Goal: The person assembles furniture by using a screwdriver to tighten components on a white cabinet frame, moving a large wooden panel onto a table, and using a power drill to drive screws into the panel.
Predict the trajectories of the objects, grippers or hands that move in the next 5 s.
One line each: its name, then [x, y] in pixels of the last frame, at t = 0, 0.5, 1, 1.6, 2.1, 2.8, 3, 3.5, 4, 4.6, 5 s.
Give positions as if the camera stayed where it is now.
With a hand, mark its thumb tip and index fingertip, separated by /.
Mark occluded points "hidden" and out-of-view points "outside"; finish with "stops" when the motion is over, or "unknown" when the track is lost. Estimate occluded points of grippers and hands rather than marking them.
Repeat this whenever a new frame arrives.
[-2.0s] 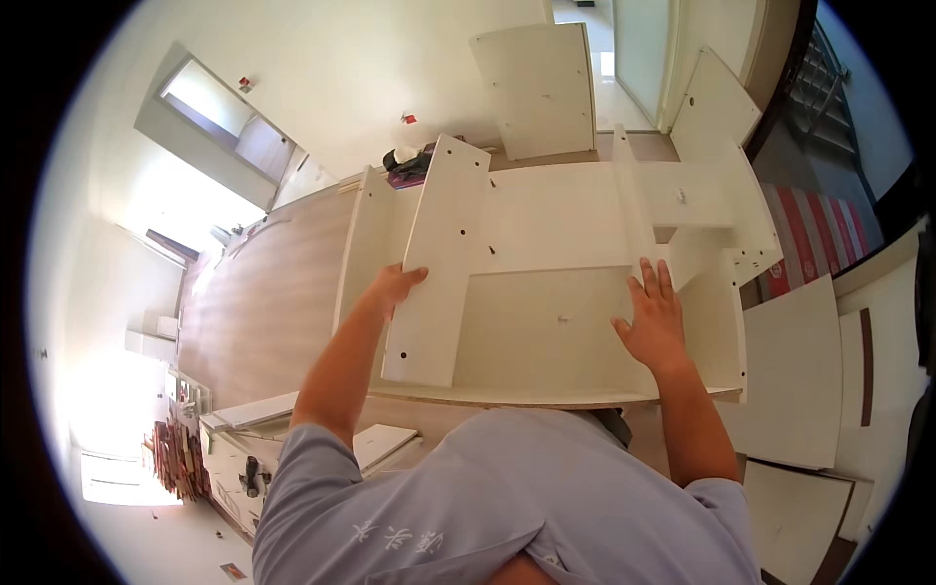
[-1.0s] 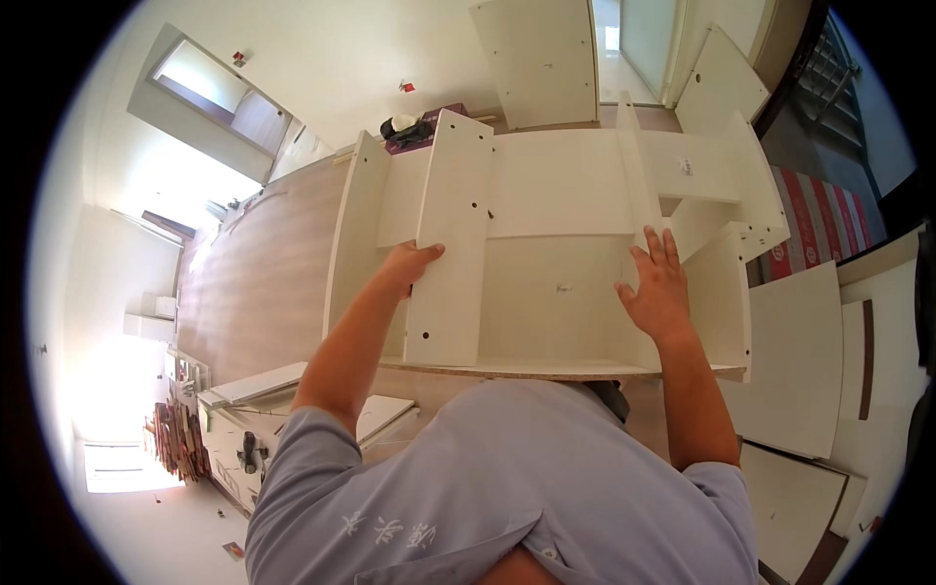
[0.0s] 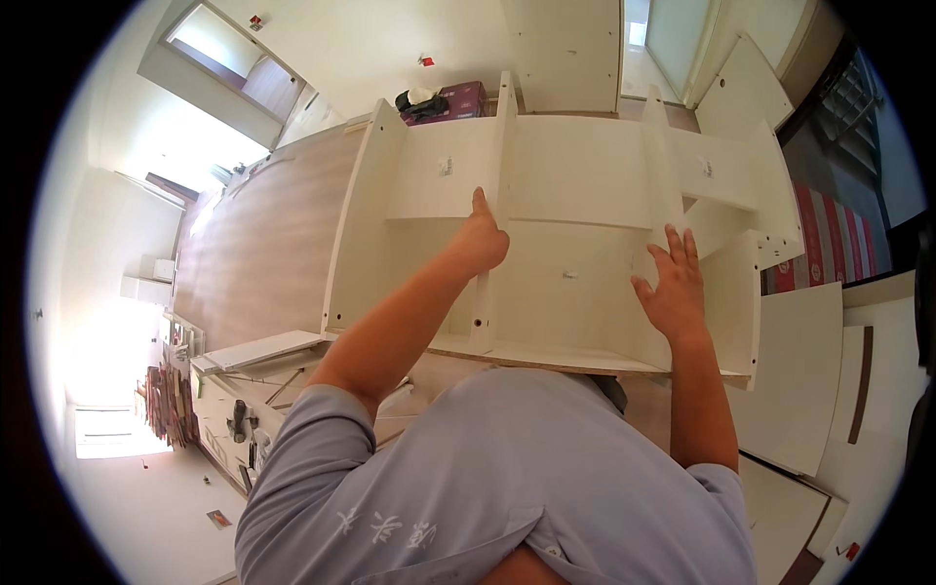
white divider panel: [493, 215] [492, 221] [492, 226] [493, 195] [496, 210] [494, 206] [494, 206] [493, 203] [491, 203] [493, 232] [493, 232]
left hand: [495, 236]/[471, 190] [493, 193]/[476, 141] [497, 193]/[481, 141] [494, 303]/[471, 244] [484, 334]/[464, 337] [479, 328]/[462, 334] [481, 328]/[464, 335] [477, 329]/[461, 335] [479, 327]/[462, 336] [484, 411]/[458, 394] [472, 467]/[452, 460]
right hand: [641, 280]/[655, 249] [643, 283]/[655, 254] [642, 282]/[654, 253] [632, 298]/[644, 267] [635, 301]/[643, 268] [634, 300]/[644, 268] [634, 299]/[644, 269] [631, 301]/[640, 270] [629, 298]/[639, 268] [642, 300]/[646, 266] [541, 320]/[524, 291]

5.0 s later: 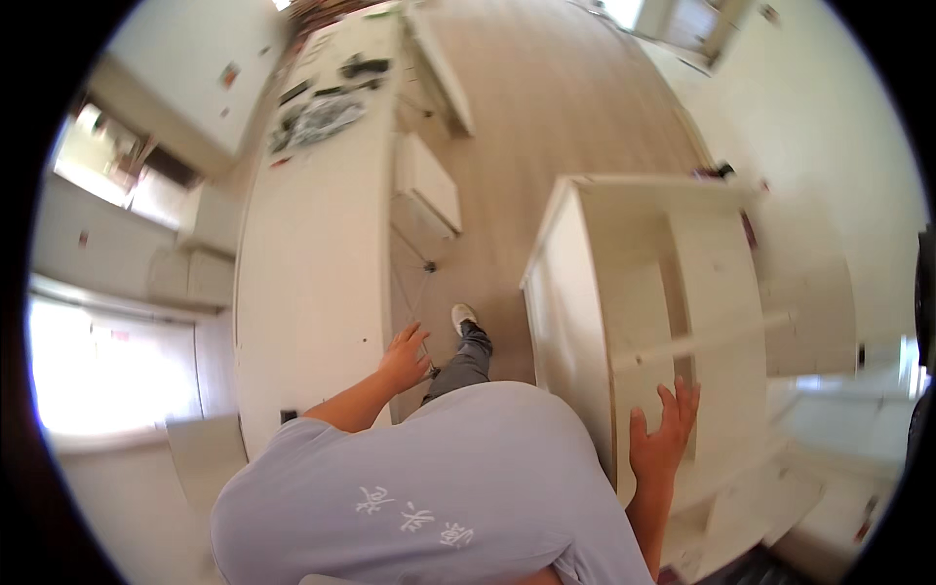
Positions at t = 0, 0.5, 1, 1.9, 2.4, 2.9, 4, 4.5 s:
handful of small dark cam lock fittings: hidden hidden hidden hidden hidden hidden [286, 147] [302, 127]
left hand: [427, 358]/[426, 334] [382, 297]/[372, 274] [372, 227]/[363, 205] [299, 151]/[299, 155] [285, 162]/[279, 163] [285, 157]/[283, 162] [290, 146]/[286, 152] [294, 128]/[299, 126]
right hand: [639, 415]/[661, 392] [562, 242]/[570, 209] [563, 216]/[572, 197] [619, 182]/[625, 175] [626, 108]/[629, 109] [598, 60]/[602, 62] [528, 26]/[530, 28] [493, 31]/[492, 34]

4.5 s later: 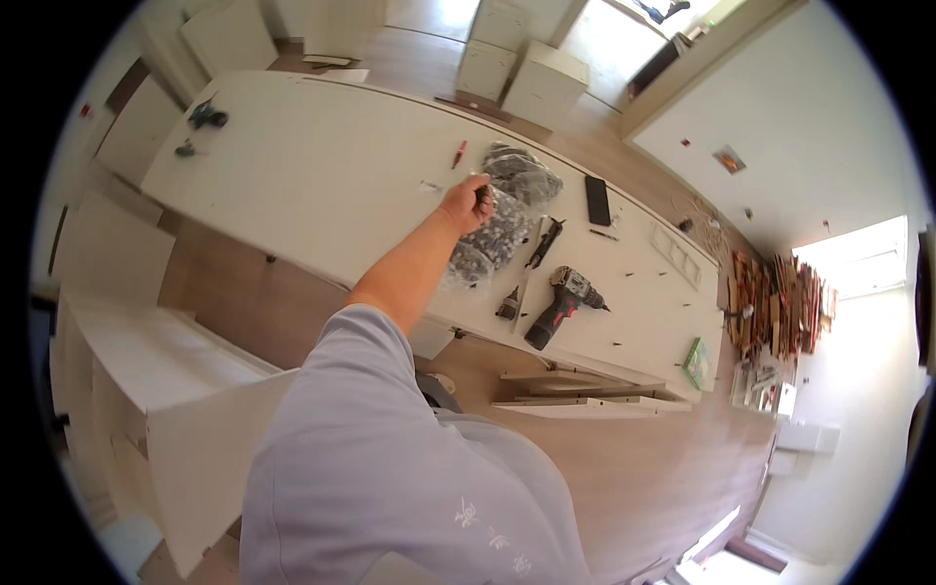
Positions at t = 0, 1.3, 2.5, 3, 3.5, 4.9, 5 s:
green-handled screwdriver: [186, 151] [186, 151] [202, 147] [146, 189] [165, 476] hidden hidden
handful of small dark cam lock fittings: [481, 195] hidden [160, 478] [154, 484] outside outside outside
left hand: [485, 183]/[482, 191] [135, 458]/[143, 457] [158, 470]/[159, 471] [149, 479]/[151, 477] outside outside outside
right hand: [552, 507]/[555, 501] [381, 395]/[386, 385] [225, 154]/[233, 146] [178, 197]/[180, 200] [115, 435]/[126, 437] outside outside

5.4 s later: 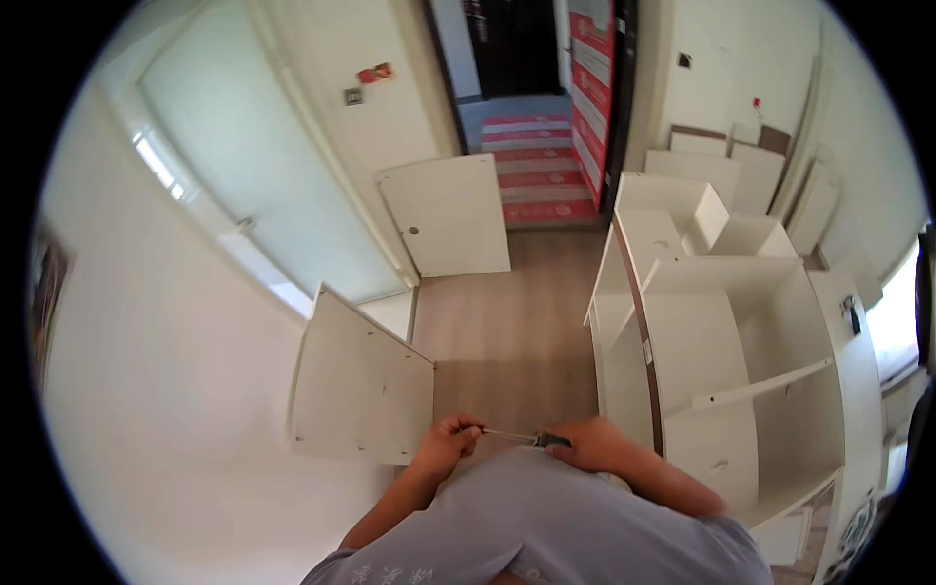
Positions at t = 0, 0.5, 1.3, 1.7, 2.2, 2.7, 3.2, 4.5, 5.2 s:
green-handled screwdriver: [535, 437] [557, 314] [650, 316] [650, 378] [653, 384] [663, 389] [665, 393] [646, 328] [630, 252]
handful of small dark cam lock fittings: [465, 430] [499, 281] hidden hidden hidden hidden hidden hidden [665, 223]
small metal cam lock: [483, 430] [522, 268] [674, 283] [699, 383] [685, 402] [682, 409] [680, 420] [687, 401] [687, 401]
left hand: [479, 431]/[483, 426] [511, 285]/[515, 281] [639, 194]/[627, 206] [660, 190]/[650, 195] [659, 203]/[650, 204] [659, 200]/[650, 202] [658, 201]/[649, 202] [666, 193]/[661, 198] [668, 228]/[661, 237]
right hand: [550, 453]/[548, 436] [559, 327]/[564, 317] [632, 313]/[643, 319] [647, 366]/[643, 370] [663, 383]/[656, 384] [675, 393]/[666, 396] [676, 410]/[674, 403] [656, 323]/[656, 329] [618, 243]/[633, 256]

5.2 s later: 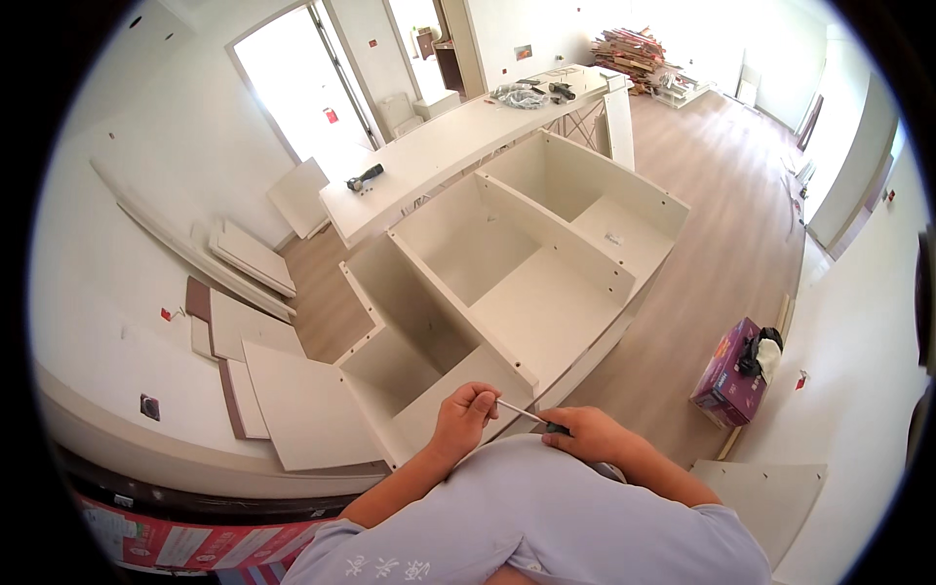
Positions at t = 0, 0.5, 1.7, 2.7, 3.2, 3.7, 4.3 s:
green-handled screwdriver: [543, 421] [539, 387] [520, 287] stops
handful of small dark cam lock fittings: [478, 399] [485, 361] [401, 444] [396, 443] [393, 443] [405, 442] [405, 445]
small metal cam lock: [497, 399] [509, 346] [556, 241] stops
left hand: [489, 391]/[498, 396] [488, 351]/[503, 350] [412, 429]/[408, 432] [406, 430]/[404, 433] [402, 430]/[401, 433] [414, 429]/[411, 432] [413, 432]/[408, 436]
right hand: [546, 439]/[540, 417] [541, 408]/[534, 392] [519, 273]/[520, 277] [521, 270]/[525, 272] [540, 263]/[531, 271] [556, 257]/[537, 266] [557, 259]/[540, 268]

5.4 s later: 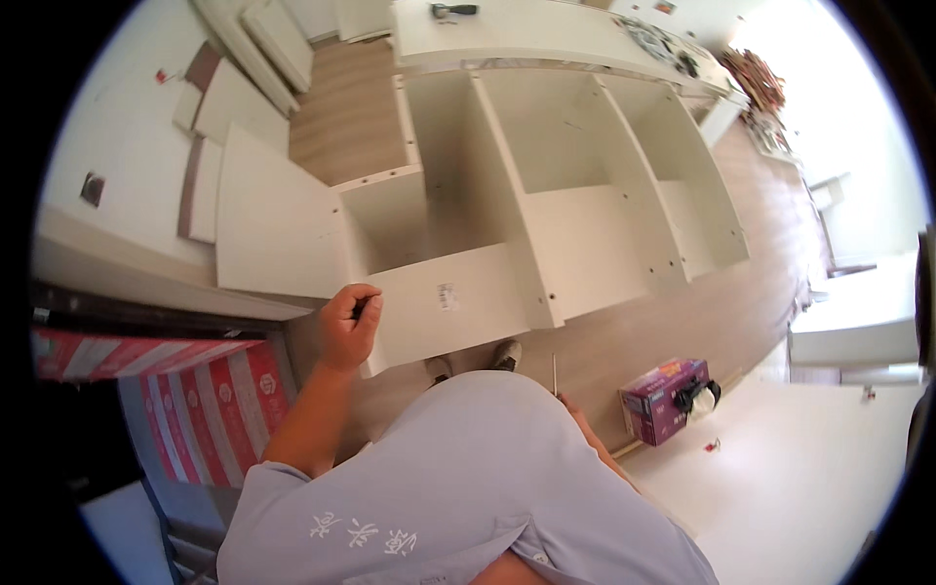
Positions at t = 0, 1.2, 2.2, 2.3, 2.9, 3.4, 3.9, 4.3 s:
green-handled screwdriver: [556, 388] [687, 426] [744, 315] [746, 300] [750, 222] [737, 179] [721, 139] [713, 92]
handful of small dark cam lock fittings: [358, 307] hidden hidden hidden [691, 91] [662, 81] [645, 70] [652, 78]
left hand: [377, 298]/[376, 296] [608, 182]/[590, 181] [575, 185]/[557, 196] [564, 181]/[544, 197] [690, 86]/[688, 80] [659, 74]/[662, 75] [642, 63]/[643, 64] [649, 72]/[648, 73]
right hand: [544, 404]/[546, 397] [681, 431]/[684, 426] [742, 322]/[742, 321] [740, 310]/[739, 309] [747, 219]/[747, 219] [727, 191]/[725, 191] [721, 142]/[718, 141] [715, 96]/[712, 92]

